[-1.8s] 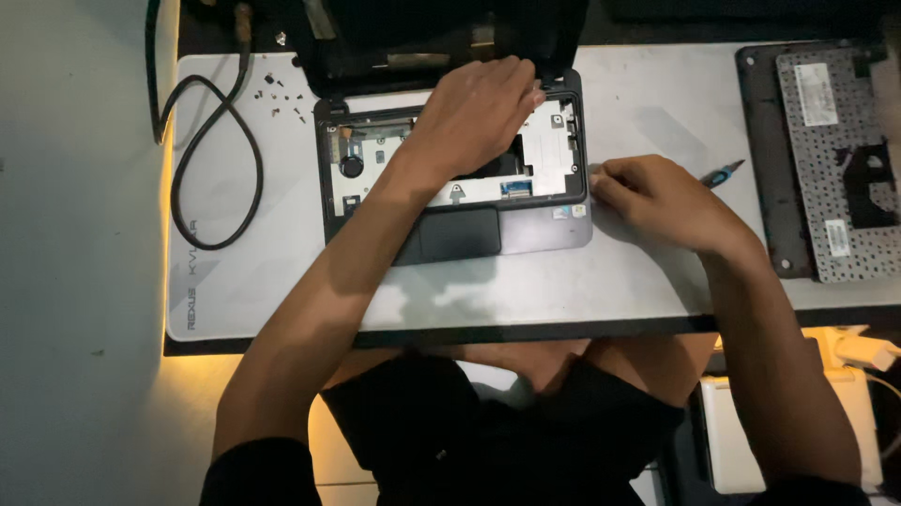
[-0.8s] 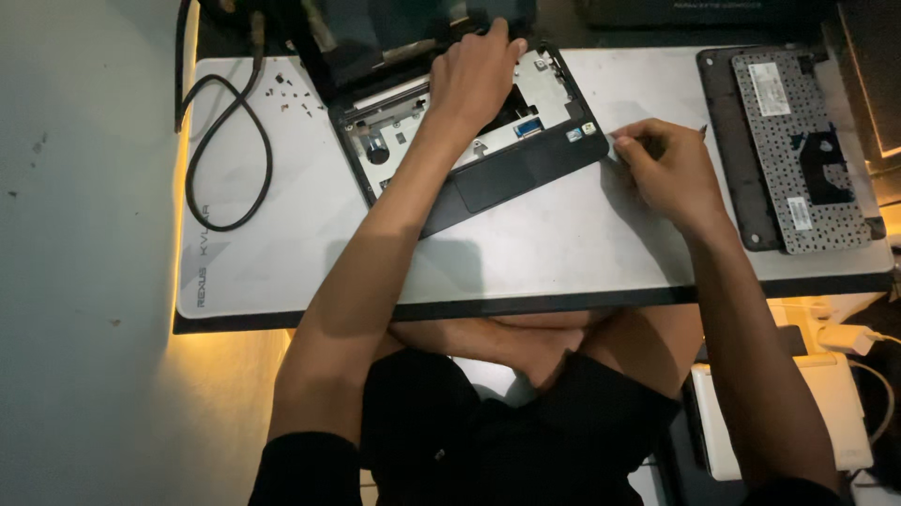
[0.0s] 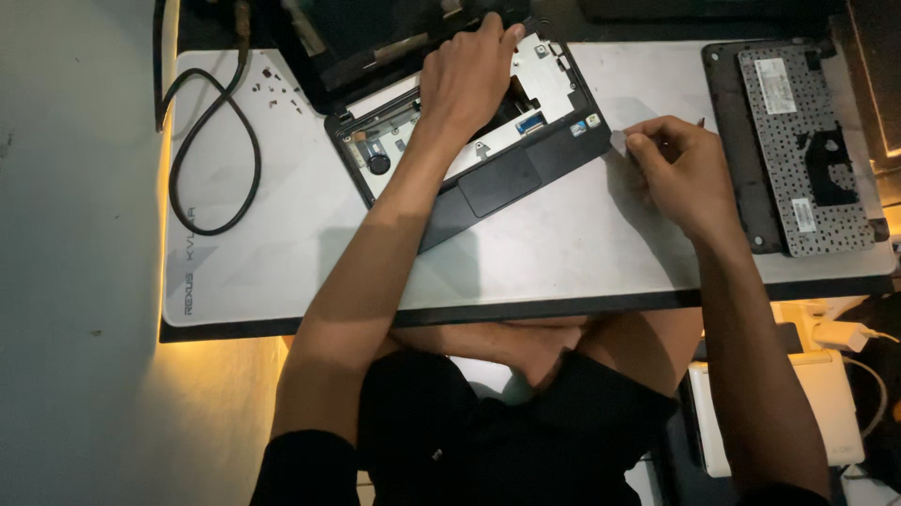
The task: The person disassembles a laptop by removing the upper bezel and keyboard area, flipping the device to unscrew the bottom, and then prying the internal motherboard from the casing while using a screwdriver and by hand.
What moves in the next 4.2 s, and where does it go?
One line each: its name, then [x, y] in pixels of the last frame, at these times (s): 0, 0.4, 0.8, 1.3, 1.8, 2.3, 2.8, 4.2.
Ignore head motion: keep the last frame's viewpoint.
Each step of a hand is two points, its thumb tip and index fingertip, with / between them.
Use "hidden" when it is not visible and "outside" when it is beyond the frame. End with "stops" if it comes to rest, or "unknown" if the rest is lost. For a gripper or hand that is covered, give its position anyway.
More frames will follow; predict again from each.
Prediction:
small black laptop: [448, 110] [447, 110] [448, 110] [450, 109] [451, 108] [446, 108] [446, 110] [403, 141]
flat metal pry tool: [624, 142] [622, 135] [623, 147] [622, 153] [625, 163] [550, 224] [549, 240] [581, 130]
left hand: [518, 34]/[496, 45] [521, 34]/[496, 46] [519, 33]/[499, 39] [517, 34]/[497, 47] [519, 35]/[499, 38] [514, 35]/[501, 20] [512, 39]/[503, 35] [473, 60]/[387, 7]
right hand: [634, 137]/[622, 143] [631, 127]/[620, 126] [621, 132]/[631, 167] [618, 136]/[624, 166] [618, 139]/[624, 171] [543, 188]/[544, 216] [536, 196]/[535, 225] [544, 96]/[551, 121]

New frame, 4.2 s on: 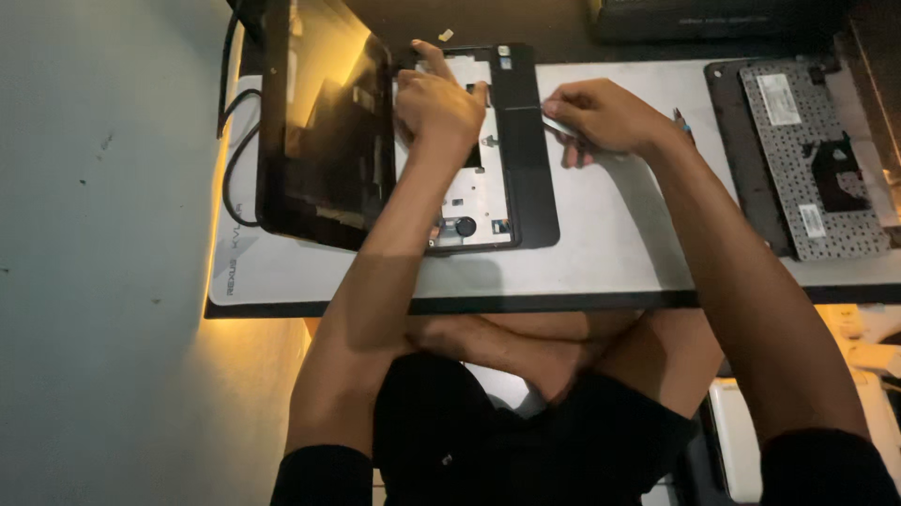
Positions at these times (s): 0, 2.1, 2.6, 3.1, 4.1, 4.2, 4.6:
small black laptop: [422, 152] hidden [405, 122] [402, 132] [454, 128] [449, 129] [454, 118]
black palm rest cover with metal plate: [483, 149] [476, 137] [482, 108] [552, 34] [604, 27] [586, 28] [715, 56]
flat metal pry tool: [577, 135] [596, 95] stops
right hand: [545, 106]/[552, 129] [527, 75]/[516, 67] [542, 68]/[528, 58] [635, 12]/outside outside outside outside

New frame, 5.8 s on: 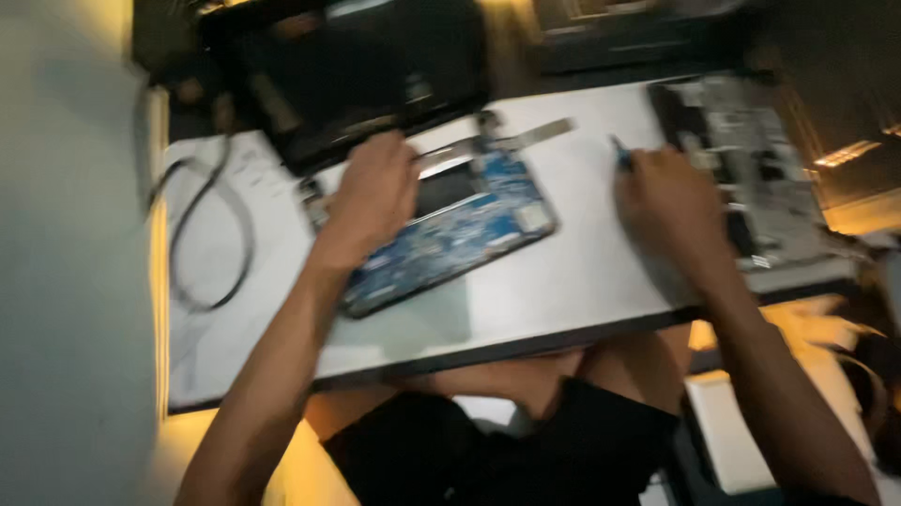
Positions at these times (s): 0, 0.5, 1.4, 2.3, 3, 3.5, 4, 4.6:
small black laptop: [415, 176] [419, 187] [408, 181] [391, 164] [405, 199] [414, 194] stops
blue and black screwdriver: [624, 159] [526, 68] [538, 61] [537, 65] [520, 84] [509, 96] [440, 187] [358, 220]
left hand: [420, 177]/[413, 170] [406, 170]/[426, 161] [485, 204]/[496, 169] [296, 128]/[301, 111] [240, 156]/[267, 169] [302, 155]/[308, 166] [316, 227]/[310, 226] [305, 276]/[315, 271]
right hand: [617, 180]/[634, 169] [537, 70]/[526, 67] [538, 65]/[528, 60] [546, 73]/[533, 62] unknown

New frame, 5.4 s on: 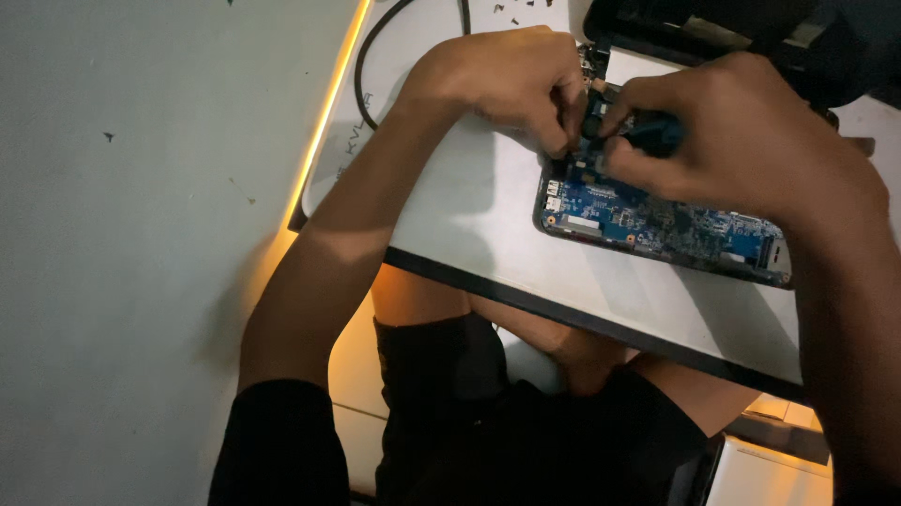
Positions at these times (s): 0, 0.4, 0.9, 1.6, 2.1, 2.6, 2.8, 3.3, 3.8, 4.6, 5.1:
blue and black screwdriver: [645, 129] hidden hidden [616, 96] hidden hidden hidden hidden hidden hidden hidden
left hand: [558, 146]/[561, 148] [563, 154]/[556, 143] [582, 158]/[563, 146] [576, 161]/[589, 159] [578, 166]/[585, 155] [578, 163]/[575, 143] [572, 158]/[569, 143] [557, 104]/[559, 105] [573, 121]/[569, 119] [563, 135]/[555, 136] [546, 121]/[535, 126]
right hand: [607, 158]/[602, 127] [579, 111]/[670, 151] [597, 106]/[625, 84] [586, 115]/[692, 144] [591, 105]/[691, 151] [579, 128]/[579, 76] [580, 125]/[558, 73] [580, 132]/[590, 77] [589, 133]/[583, 79] [566, 142]/[592, 74] [567, 120]/[599, 71]

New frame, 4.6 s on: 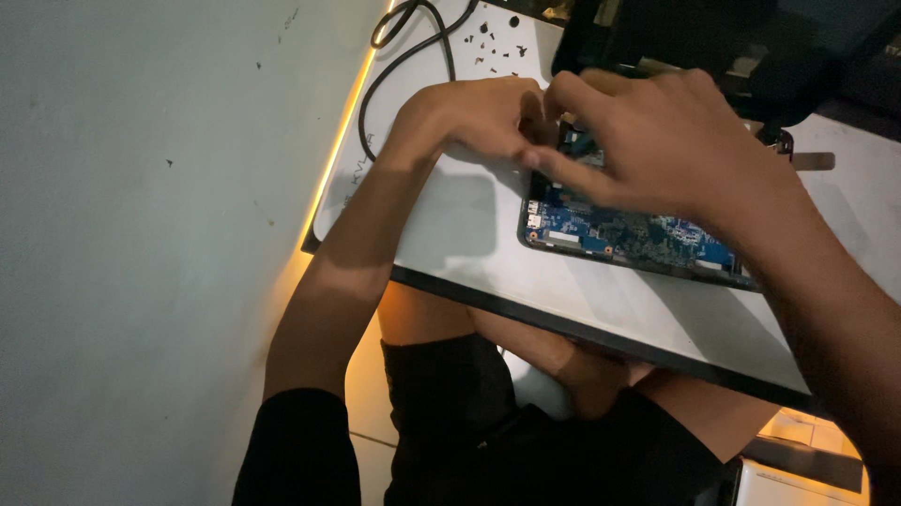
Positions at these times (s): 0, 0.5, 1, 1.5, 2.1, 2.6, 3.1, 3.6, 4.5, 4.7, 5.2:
blue and black screwdriver: hidden hidden hidden hidden hidden [749, 102] [834, 130] [801, 140] [833, 135] [849, 133] [840, 111]
left hand: [543, 159]/[538, 162] [528, 149]/[519, 154] [528, 151]/[515, 156] [536, 170]/[526, 161] [534, 170]/[526, 159] [528, 176]/[527, 176] [534, 181]/[530, 175] [486, 74]/[479, 79] [706, 129]/[691, 122] [661, 135]/[658, 122] [650, 154]/[666, 116]
right hand: [542, 164]/[561, 107] [541, 145]/[567, 104] [553, 156]/[558, 116] [560, 144]/[574, 106] [564, 155]/[568, 113] [743, 111]/[754, 87] [849, 137]/[832, 150] [793, 149]/[806, 133] [776, 156]/[803, 146] [786, 154]/[815, 145] [798, 144]/[820, 132]

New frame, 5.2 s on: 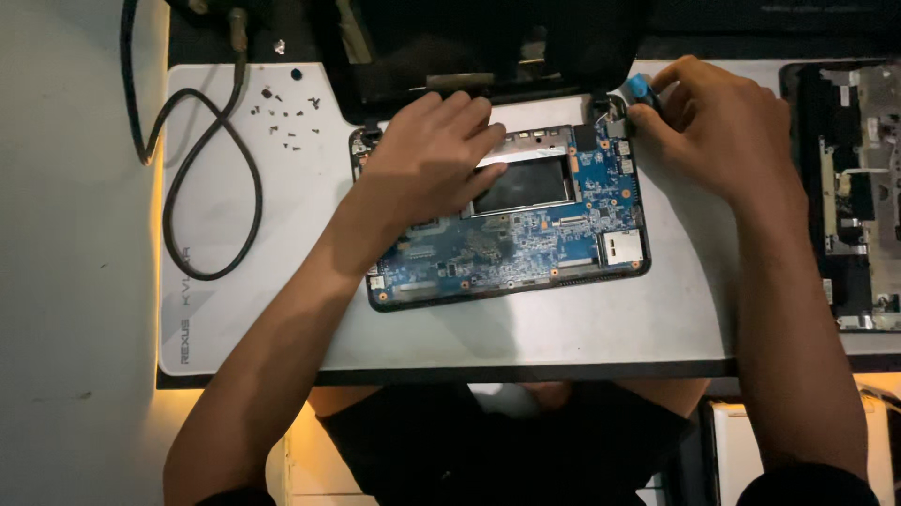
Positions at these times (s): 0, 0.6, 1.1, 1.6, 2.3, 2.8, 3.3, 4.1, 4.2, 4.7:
small black laptop: [496, 166] [498, 166] [490, 171] [476, 180] [476, 180] [476, 180] [476, 180] [477, 190] stops
blue and black screwdriver: [649, 96] [641, 93] [630, 124] stops
left hand: [500, 169]/[498, 129] [507, 151]/[507, 149] [495, 161]/[500, 142] [519, 235]/[517, 184] [526, 270]/[535, 217] [467, 155]/[459, 149] [285, 36]/[272, 52] [325, 53]/[336, 16] [320, 52]/[332, 8] [317, 70]/[337, 20]
right hand: [638, 113]/[655, 93] [616, 126]/[629, 102] [615, 270]/[600, 233] [601, 279]/[594, 251] [601, 292]/[593, 263] [617, 167]/[633, 145] [583, 178]/[605, 117] [522, 210]/[529, 189] [521, 209]/[528, 189] [515, 196]/[525, 185]

